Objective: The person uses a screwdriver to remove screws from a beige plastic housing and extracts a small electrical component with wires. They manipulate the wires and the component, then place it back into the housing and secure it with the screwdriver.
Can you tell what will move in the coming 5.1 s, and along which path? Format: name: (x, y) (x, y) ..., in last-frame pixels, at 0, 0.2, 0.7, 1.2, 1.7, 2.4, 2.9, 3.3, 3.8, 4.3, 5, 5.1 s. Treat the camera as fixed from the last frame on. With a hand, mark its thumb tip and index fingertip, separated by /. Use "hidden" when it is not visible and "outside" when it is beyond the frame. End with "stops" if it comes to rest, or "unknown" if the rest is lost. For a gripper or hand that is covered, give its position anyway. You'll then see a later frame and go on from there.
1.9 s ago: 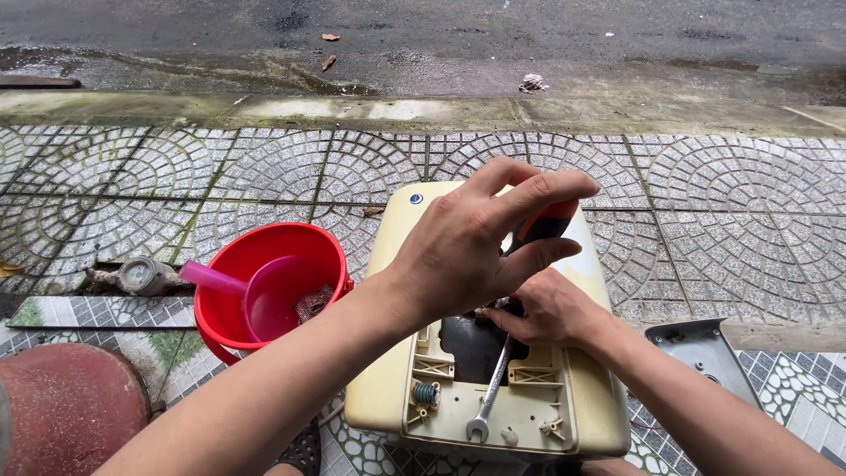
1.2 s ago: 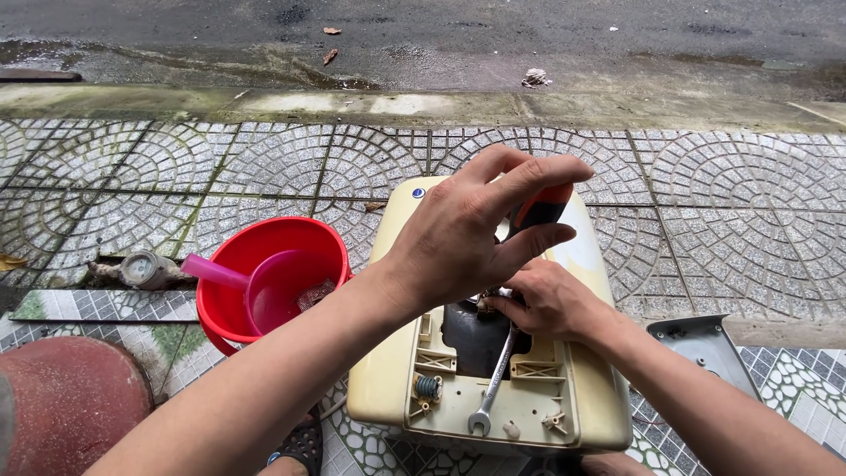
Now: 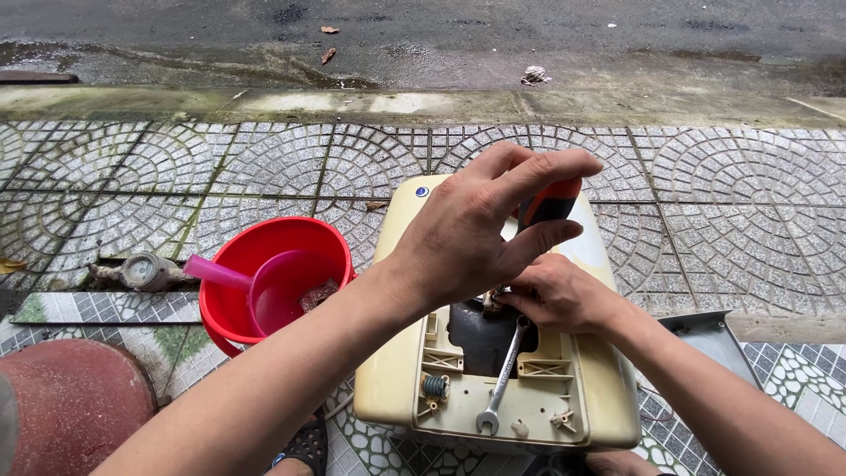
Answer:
orange and blue screwdriver: (537, 219) (539, 219) (544, 217) (523, 216) (514, 222) (514, 216) (512, 217) (518, 215) (512, 216) (519, 218) (521, 219) (531, 215)
left hand: (573, 231)/(590, 167) (576, 233)/(594, 170) (579, 232)/(596, 171) (539, 200)/(587, 169) (535, 176)/(575, 158) (549, 185)/(583, 160) (569, 200)/(573, 158) (571, 204)/(584, 170) (521, 220)/(588, 150) (529, 223)/(587, 155) (542, 194)/(576, 146) (525, 195)/(575, 145)
right hand: (504, 297)/(495, 294) (503, 293)/(495, 293) (499, 300)/(492, 295) (498, 303)/(489, 299) (491, 304)/(486, 295) (491, 306)/(491, 292) (491, 308)/(487, 295) (493, 317)/(491, 297) (498, 318)/(496, 283) (496, 318)/(489, 287) (493, 312)/(491, 295) (504, 298)/(504, 275)

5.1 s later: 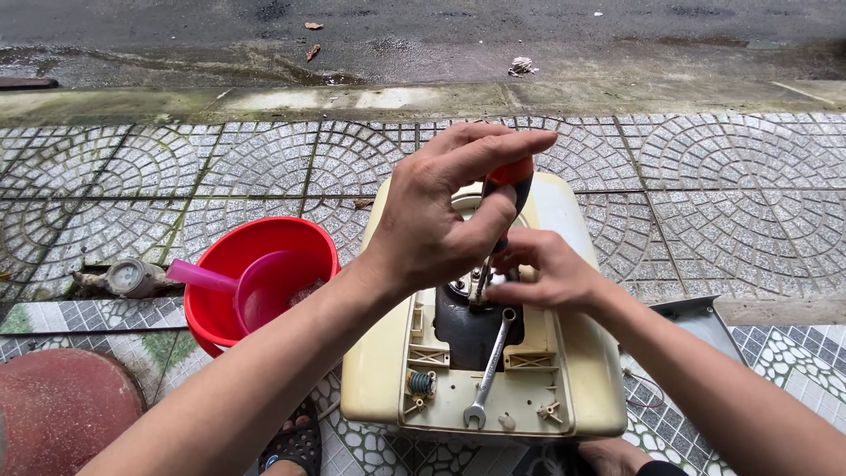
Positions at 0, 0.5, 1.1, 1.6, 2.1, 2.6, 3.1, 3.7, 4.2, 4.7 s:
orange and blue screwdriver: (505, 209) (487, 206) (493, 197) (500, 210) (405, 140) (416, 254) (419, 247) (435, 252) (515, 360) (481, 375)
gray thermostat with wires: hidden (622, 336) (622, 336) (622, 336) (622, 336) (622, 336) (615, 315) outside hidden hidden
left hand: (498, 188)/(546, 136) (526, 180)/(534, 144) (520, 188)/(533, 133) (533, 219)/(547, 149) (427, 107)/(386, 80) (431, 204)/(429, 179) (436, 205)/(436, 181) (461, 214)/(463, 186) (507, 359)/(492, 363) (475, 397)/(466, 378)
right hand: (489, 293)/(489, 270) (512, 216)/(486, 158) (488, 263)/(473, 183) (476, 255)/(472, 202) (557, 220)/(552, 190) (653, 334)/(658, 327) (598, 351)/(613, 319) (660, 227)/(655, 142) (732, 221)/(732, 245) (613, 252)/(610, 256)

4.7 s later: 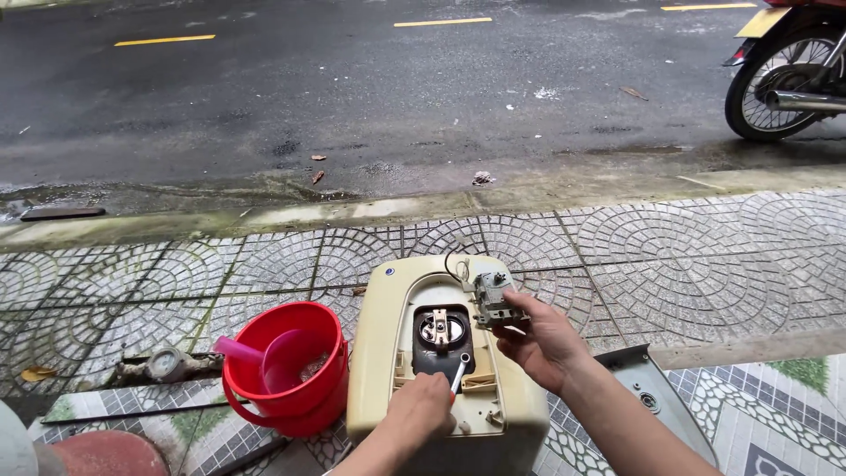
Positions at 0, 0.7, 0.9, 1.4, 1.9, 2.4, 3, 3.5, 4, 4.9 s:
orange and blue screwdriver: (447, 394) (405, 321) (403, 323) (395, 329) (401, 335) (372, 327) (414, 362) (433, 371) stops
gray thermostat with wires: (497, 299) (487, 319) (464, 324) (458, 320) (471, 314) (530, 288) (525, 335) (524, 329) (487, 309) (456, 328)
left hand: (446, 414)/(440, 403) (443, 304)/(435, 305) (451, 306)/(436, 288) (438, 324)/(434, 305) (441, 339)/(438, 309) (416, 306)/(404, 293) (467, 410)/(458, 418) (454, 345)/(464, 320) (402, 269)/(418, 265) (460, 319)/(466, 320)
right hand: (504, 293)/(505, 296) (499, 321)/(490, 281) (488, 334)/(474, 286) (496, 328)/(472, 277) (516, 310)/(483, 269) (583, 263)/(545, 238) (584, 291)/(549, 286) (556, 299)/(518, 279) (497, 293)/(487, 284) (477, 319)/(469, 292)

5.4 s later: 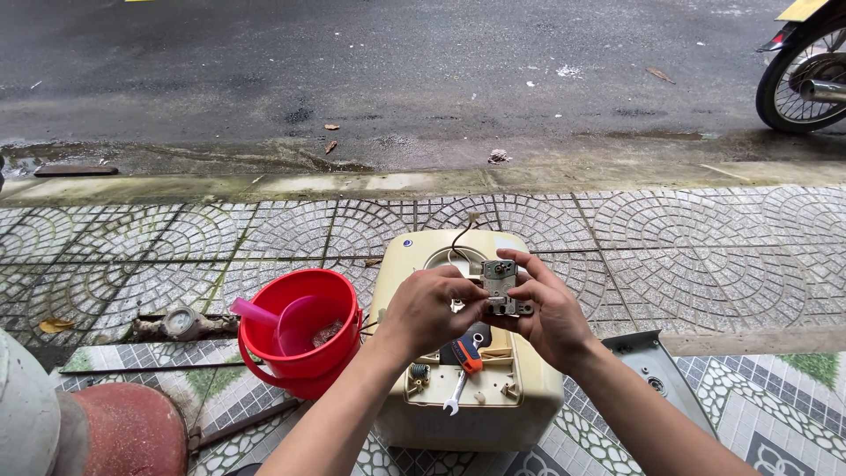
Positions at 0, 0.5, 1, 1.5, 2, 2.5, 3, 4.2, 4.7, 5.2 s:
gray thermostat with wires: (501, 288) (492, 286) (495, 287) (490, 286) (498, 267) (463, 287) (472, 291) (488, 288) stops
left hand: (485, 302)/(483, 303) (479, 304)/(479, 300) (490, 299)/(451, 275) (484, 301)/(473, 268) (416, 280)/(438, 278) (366, 303)/(394, 287) (393, 301)/(386, 289) (386, 275)/(380, 274) (428, 287)/(444, 280) (406, 288)/(370, 256)
right hand: (511, 292)/(498, 253) (486, 303)/(490, 256) (487, 301)/(492, 257) (483, 304)/(489, 256) (490, 264)/(497, 238) (462, 285)/(464, 256) (471, 289)/(473, 261) (482, 285)/(484, 261) stops

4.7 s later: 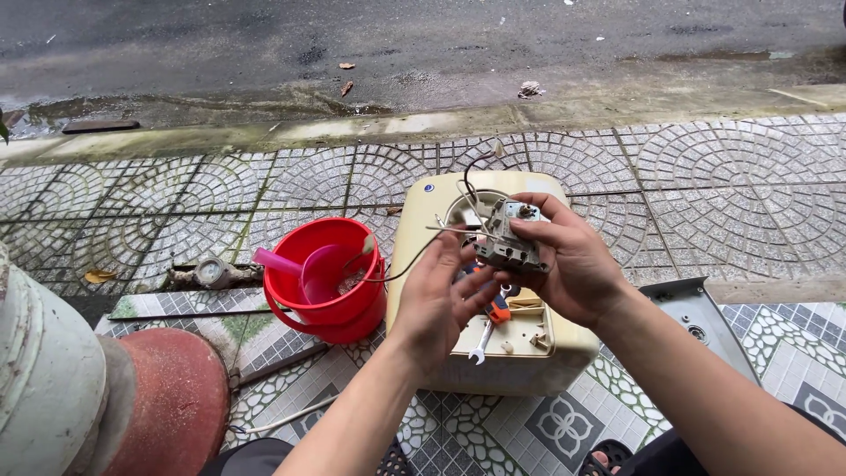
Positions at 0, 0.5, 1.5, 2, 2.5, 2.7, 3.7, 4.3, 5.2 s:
gray thermostat with wires: (513, 235) (513, 235) (507, 243) (505, 247) (504, 253) (502, 255) (497, 259) (496, 277) (488, 289)
left hand: (450, 232)/(469, 225) (426, 234)/(386, 199) (458, 255)/(466, 243) (461, 263)/(469, 247) (457, 268)/(466, 248) (460, 266)/(466, 247) (460, 262)/(463, 234) (467, 289)/(468, 248) (477, 300)/(480, 255)
right hand: (517, 220)/(511, 198) (510, 223)/(507, 202) (503, 231)/(500, 209) (501, 235)/(495, 209) (506, 235)/(493, 212) (503, 237)/(491, 214) (496, 250)/(485, 225) (484, 261)/(463, 247) (489, 259)/(466, 257)

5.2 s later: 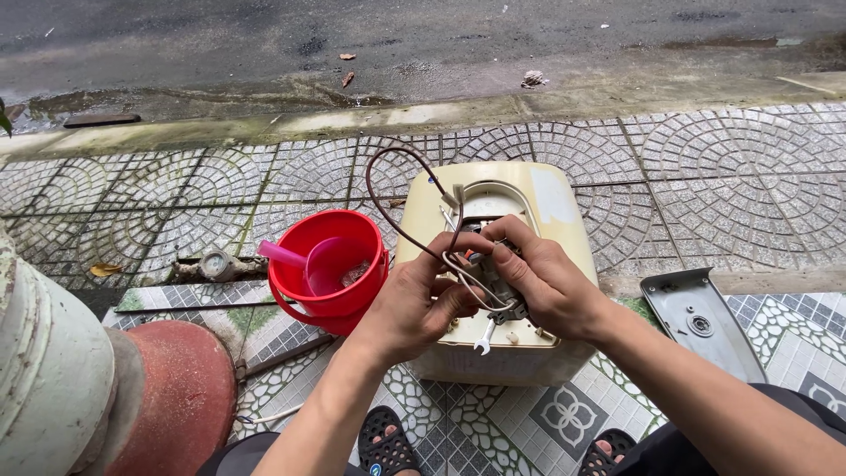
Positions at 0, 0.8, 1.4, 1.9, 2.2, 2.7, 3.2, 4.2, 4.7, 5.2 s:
gray thermostat with wires: (496, 280) (513, 280) (516, 286) (519, 292) (521, 306) (520, 306) (516, 295) (499, 284) (489, 292) (506, 285)
left hand: (485, 290)/(487, 245) (503, 300)/(512, 238) (502, 310)/(519, 243) (490, 310)/(508, 255) (493, 323)/(513, 256) (485, 313)/(506, 267) (479, 297)/(505, 257) (476, 283)/(477, 255) (464, 272)/(460, 263) (485, 267)/(479, 257)
right hand: (496, 249)/(472, 248) (513, 245)/(489, 234) (512, 259)/(487, 257) (513, 256)/(481, 264) (515, 267)/(477, 274) (508, 270)/(476, 280) (506, 257)/(474, 268) (501, 282)/(476, 250) (497, 276)/(487, 261) (521, 261)/(516, 259)

